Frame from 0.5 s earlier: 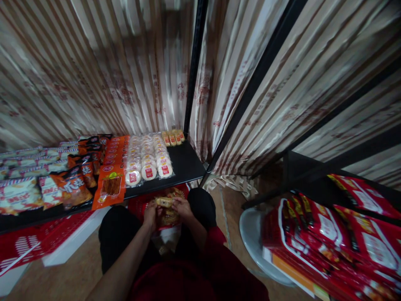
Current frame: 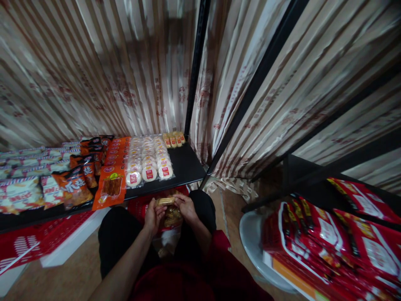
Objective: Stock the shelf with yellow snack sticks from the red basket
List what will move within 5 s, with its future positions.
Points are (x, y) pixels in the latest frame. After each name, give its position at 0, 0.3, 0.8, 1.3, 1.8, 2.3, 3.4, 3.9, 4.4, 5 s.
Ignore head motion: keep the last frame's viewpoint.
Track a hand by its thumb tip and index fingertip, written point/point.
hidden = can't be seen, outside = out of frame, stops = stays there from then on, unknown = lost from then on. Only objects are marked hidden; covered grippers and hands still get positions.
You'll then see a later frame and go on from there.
yellow snack stick packet: (166, 201) (168, 202) (169, 203) (170, 203) (174, 199) (177, 192) (185, 148) (186, 141) stops
left hand: (155, 200)/(159, 202) (160, 202)/(159, 203) (164, 205)/(162, 202) (164, 203)/(162, 199) (169, 197)/(169, 193) (172, 187)/(173, 184) (184, 150)/(183, 147) (186, 144)/(185, 142) stops
right hand: (173, 198)/(172, 197) (174, 198)/(173, 196) (177, 197)/(175, 195) (179, 197)/(178, 200) (177, 203)/(176, 196) (178, 197)/(177, 187) (188, 151)/(189, 147) (188, 145)/(188, 142) stops

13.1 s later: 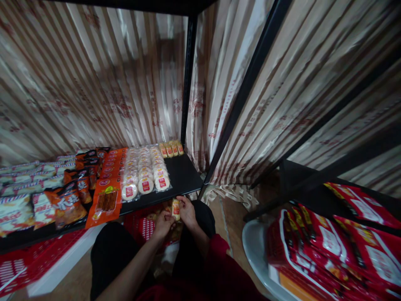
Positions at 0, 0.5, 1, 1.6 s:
yellow snack stick packet: (176, 209) (177, 200) (180, 191) (182, 179)
right hand: (181, 203)/(176, 199) (182, 197)/(182, 191) (183, 191)/(183, 187) (183, 183)/(184, 178)

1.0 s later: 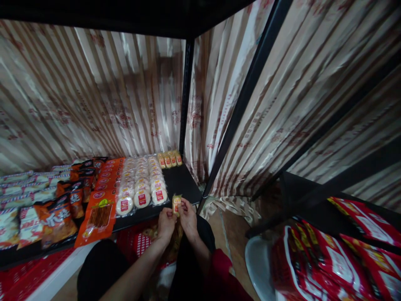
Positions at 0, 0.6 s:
yellow snack stick packet: (177, 205) (179, 192)
left hand: (175, 215)/(174, 215) (176, 201)/(177, 202)
right hand: (180, 205)/(180, 200) (180, 197)/(181, 191)

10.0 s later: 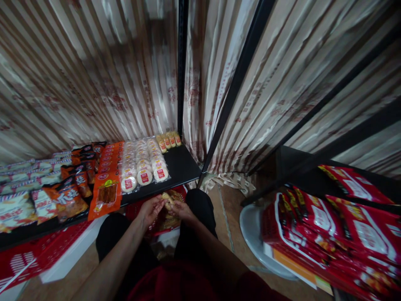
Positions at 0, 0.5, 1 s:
yellow snack stick packet: (168, 200) (175, 192) (183, 180)
left hand: (161, 201)/(161, 196) (167, 189)/(168, 186) (175, 176)/(175, 176)
right hand: (169, 206)/(168, 206) (178, 193)/(177, 197) (185, 183)/(184, 183)

